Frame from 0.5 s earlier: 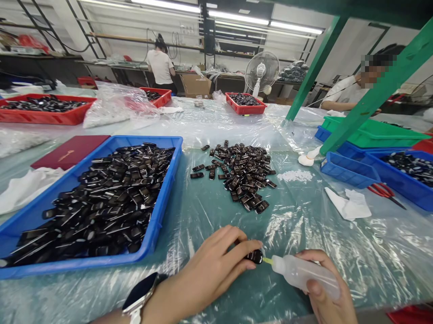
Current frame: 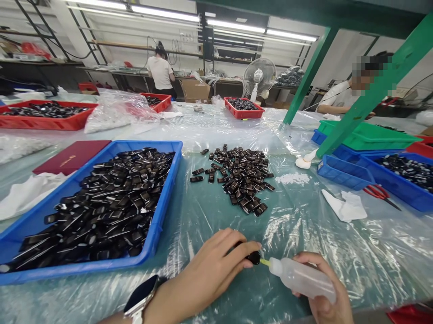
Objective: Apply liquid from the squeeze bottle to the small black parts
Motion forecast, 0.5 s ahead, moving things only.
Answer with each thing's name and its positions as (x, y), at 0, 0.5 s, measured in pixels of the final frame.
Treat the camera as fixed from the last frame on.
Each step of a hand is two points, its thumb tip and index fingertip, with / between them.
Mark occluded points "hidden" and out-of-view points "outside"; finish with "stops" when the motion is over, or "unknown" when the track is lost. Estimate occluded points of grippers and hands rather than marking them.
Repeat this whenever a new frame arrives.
small black plastic part: (252, 257) (224, 217)
left hand: (250, 260)/(262, 249) (224, 221)/(231, 215)

